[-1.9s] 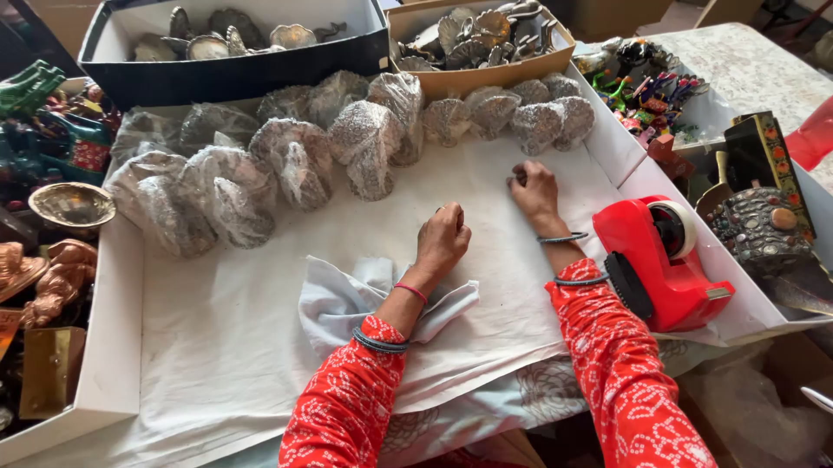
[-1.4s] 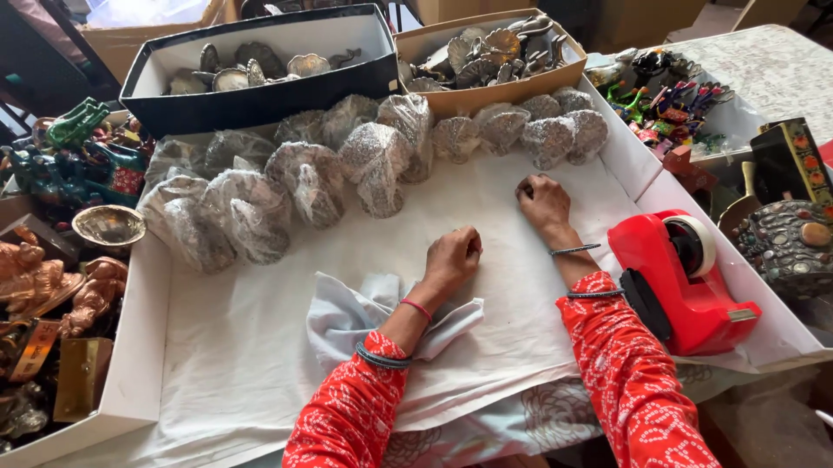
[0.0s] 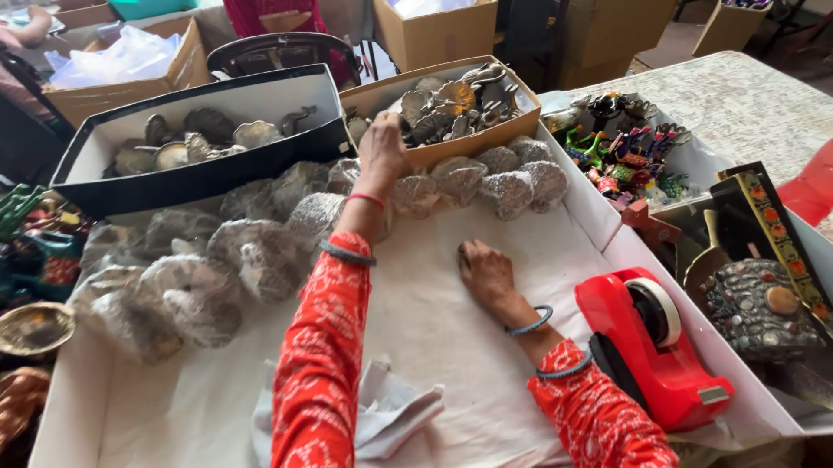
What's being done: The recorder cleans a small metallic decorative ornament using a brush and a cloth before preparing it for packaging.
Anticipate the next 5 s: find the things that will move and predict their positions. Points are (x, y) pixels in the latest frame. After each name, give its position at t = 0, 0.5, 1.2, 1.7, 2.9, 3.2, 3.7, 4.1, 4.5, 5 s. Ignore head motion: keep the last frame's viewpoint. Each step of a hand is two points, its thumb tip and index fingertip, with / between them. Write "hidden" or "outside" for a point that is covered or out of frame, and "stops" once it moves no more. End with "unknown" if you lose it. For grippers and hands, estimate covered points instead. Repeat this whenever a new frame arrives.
small metal peacock ornament: hidden (418, 108) (402, 183) (378, 299) (350, 357) (329, 365) (324, 360) (337, 344) (338, 358) (313, 358)
small black brush: (614, 369) (614, 369) (614, 369) (614, 369) (614, 369) (579, 368) (524, 356) (365, 348) (370, 340) (360, 373)
left hand: (394, 130)/(397, 122) (426, 118)/(418, 121) (416, 97)/(416, 77) (370, 281)/(367, 243) (341, 348)/(371, 332) (288, 342)/(351, 329) (272, 336)/(339, 328) (302, 326)/(337, 321) (304, 332)/(342, 328) (269, 342)/(314, 329)
right hand: (461, 255)/(464, 254) (463, 263)/(464, 260) (454, 266)/(456, 263) (465, 296)/(468, 293) (521, 403)/(531, 379) (547, 429)/(559, 393) (508, 399)/(501, 372) (345, 380)/(344, 353) (356, 371)/(353, 330) (353, 406)/(325, 367)

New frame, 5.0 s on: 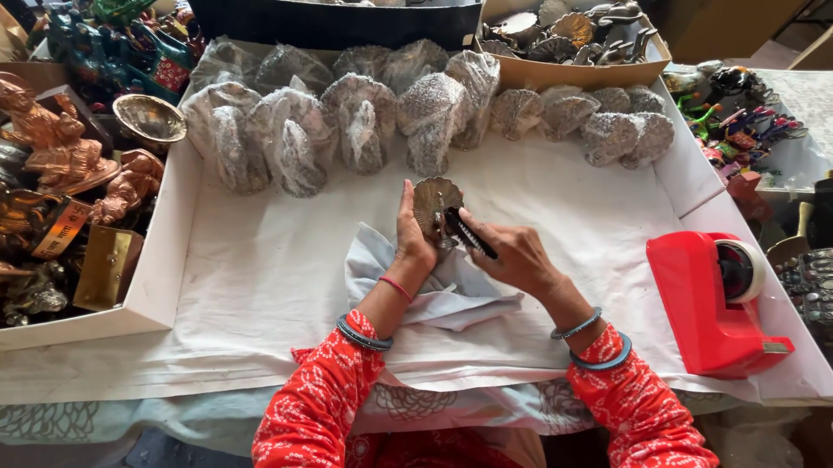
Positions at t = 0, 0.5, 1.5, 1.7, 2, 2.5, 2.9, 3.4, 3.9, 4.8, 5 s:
small metal peacock ornament: (436, 207) (437, 201) (461, 217) (462, 221) (469, 235) (471, 236) (471, 236) (472, 236) (474, 242) (471, 236) (469, 232)
small black brush: (469, 233) (472, 230) (498, 192) (488, 198) (475, 209) (480, 209) (490, 205) (491, 215) (476, 224) (481, 210) (492, 201)
left hand: (404, 181)/(443, 183) (404, 177)/(436, 178) (426, 181)/(463, 193) (424, 181)/(466, 195) (440, 185)/(476, 204) (444, 187)/(479, 213) (450, 190)/(480, 218) (447, 189)/(479, 219) (450, 191)/(475, 226) (442, 188)/(475, 212) (440, 186)/(475, 212)
right hand: (475, 247)/(466, 206) (473, 249)/(463, 208) (493, 211)/(510, 173) (499, 211)/(500, 178) (499, 216)/(482, 194) (502, 214)/(484, 199) (510, 208)/(492, 194) (510, 212)/(491, 203) (502, 222)/(475, 213) (504, 212)/(488, 195) (508, 209)/(495, 191)

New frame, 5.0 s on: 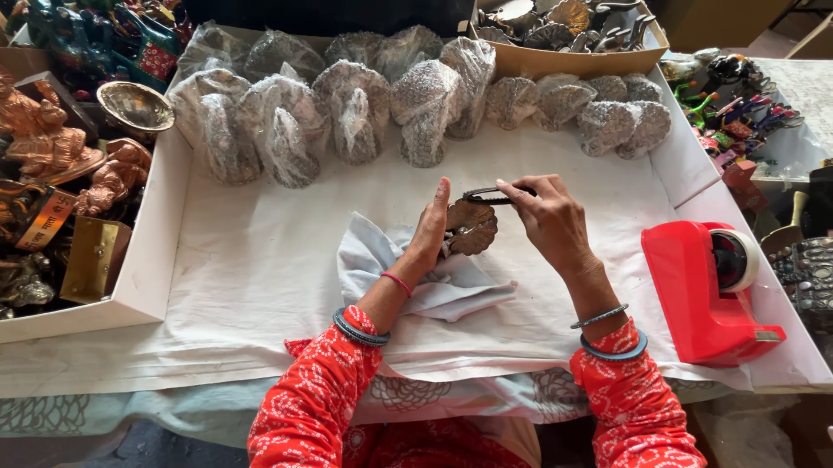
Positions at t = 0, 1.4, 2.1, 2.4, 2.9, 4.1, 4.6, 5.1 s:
small metal peacock ornament: (469, 227) (456, 189) (455, 196) (459, 202) (456, 205) (470, 231) stops
small black brush: (492, 196) (481, 204) (473, 210) (491, 199) (492, 203) (493, 211) (487, 207) (479, 210)
left hand: (440, 180)/(475, 207) (436, 180)/(458, 176) (438, 180)/(458, 184) (436, 180)/(457, 186) (430, 179)/(450, 188) (440, 183)/(463, 220) stops
right hand: (508, 205)/(495, 186) (478, 230)/(491, 194) (477, 231)/(485, 196) (493, 220)/(504, 185) (498, 222)/(498, 190) (516, 213)/(494, 202) (510, 212)/(492, 199) (506, 213)/(489, 198)

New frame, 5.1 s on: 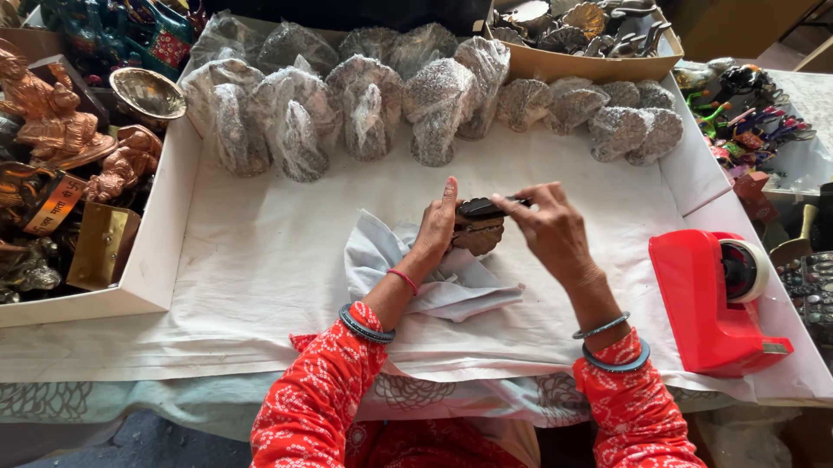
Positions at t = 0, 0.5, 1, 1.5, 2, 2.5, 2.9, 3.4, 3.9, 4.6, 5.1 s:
small metal peacock ornament: (476, 230) (477, 231) (475, 233) (473, 232) (473, 234) (470, 228) (458, 195) (454, 179) (461, 180) (441, 173) (447, 175)
small black brush: (487, 208) (495, 203) (491, 221) (479, 221) (479, 219) (495, 207) (489, 204) (474, 212) (482, 206) (472, 224) (490, 216)
left hand: (451, 181)/(465, 218) (452, 182)/(471, 213) (450, 181)/(472, 210) (454, 185)/(461, 200) (451, 182)/(464, 201) (454, 185)/(460, 197) (440, 176)/(443, 183) (439, 182)/(448, 179) (444, 182)/(454, 179) (426, 179)/(431, 173) (431, 180)/(438, 173)
right hand: (514, 212)/(497, 196) (518, 210)/(506, 191) (516, 230)/(496, 208) (503, 237)/(489, 210) (504, 229)/(487, 209) (509, 226)/(501, 194) (494, 222)/(505, 197) (475, 236)/(488, 209) (483, 230)/(493, 202) (477, 246)/(484, 213) (492, 234)/(495, 203)

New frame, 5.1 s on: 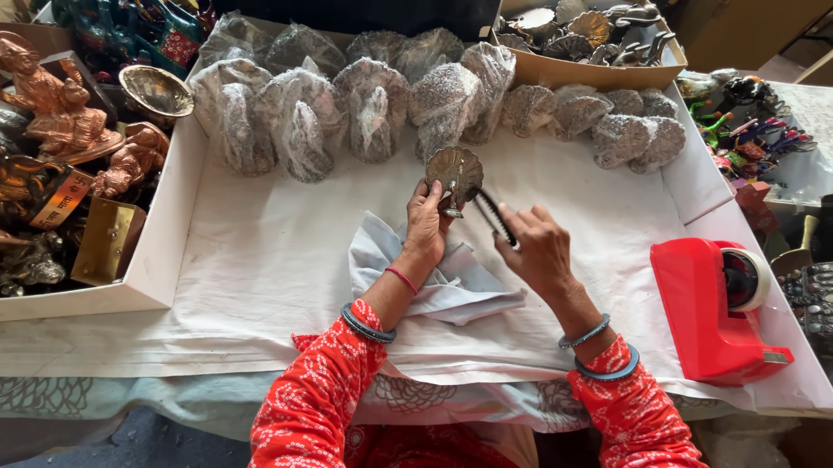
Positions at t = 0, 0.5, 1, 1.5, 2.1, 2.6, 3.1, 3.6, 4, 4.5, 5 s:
small metal peacock ornament: (453, 177) (468, 189) (482, 224) (481, 225) (481, 234) (484, 237) (473, 214) (466, 192) stops
small black brush: (495, 218) (508, 202) (498, 204) (489, 214) (488, 222) (490, 220) (505, 209) (502, 209) (485, 215) (488, 214) (494, 217)
left hand: (437, 181)/(444, 175) (452, 186)/(462, 182) (472, 188)/(484, 207) (458, 180)/(485, 205) (471, 193)/(477, 204) (474, 194)/(479, 205) (460, 188)/(460, 189) (449, 185)/(454, 180) (455, 189)/(457, 182) (460, 198)/(458, 185) (460, 196)/(457, 184)
right hand: (497, 237)/(500, 205) (510, 223)/(519, 194) (510, 225)/(509, 192) (512, 222)/(504, 195) (514, 230)/(500, 207) (510, 228)/(498, 209) (507, 233)/(516, 206) (496, 226)/(518, 193) (483, 236)/(506, 196) (487, 236)/(504, 195) (496, 237)/(501, 196)

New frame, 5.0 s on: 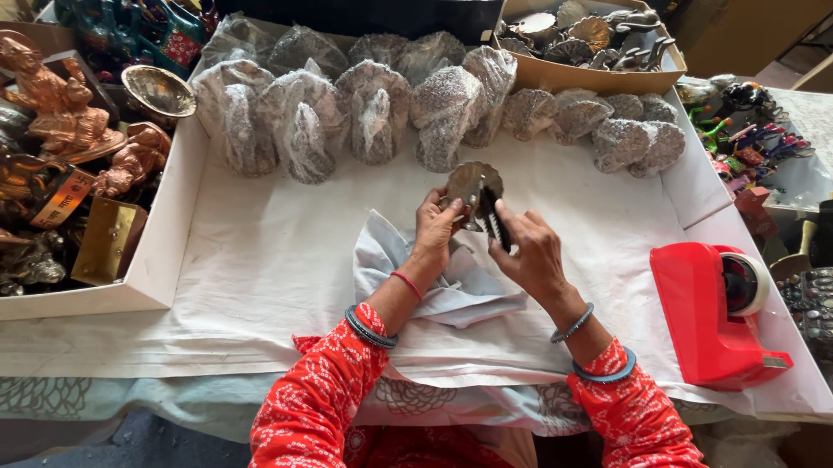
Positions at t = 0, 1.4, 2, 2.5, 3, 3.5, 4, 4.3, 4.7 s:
small metal peacock ornament: (471, 192) (482, 205) (485, 192) (474, 205) (472, 219) (473, 225) (482, 240) stops
small black brush: (493, 220) (512, 204) (519, 199) (508, 204) (500, 211) (510, 214) (489, 226) (502, 225) (505, 223)
left hand: (460, 199)/(457, 187) (477, 212)/(479, 199) (476, 205)/(475, 192) (461, 193)/(468, 188) (452, 188)/(463, 203) (436, 181)/(462, 204) (461, 191)/(475, 215) (455, 187)/(482, 218) (461, 190)/(483, 222)
right hand: (495, 239)/(501, 199) (509, 226)/(523, 186) (514, 222)/(531, 183) (504, 225)/(523, 186) (503, 233)/(509, 197) (521, 230)/(518, 205) (511, 235)/(504, 212) (531, 238)/(516, 216) (532, 236)/(517, 216)

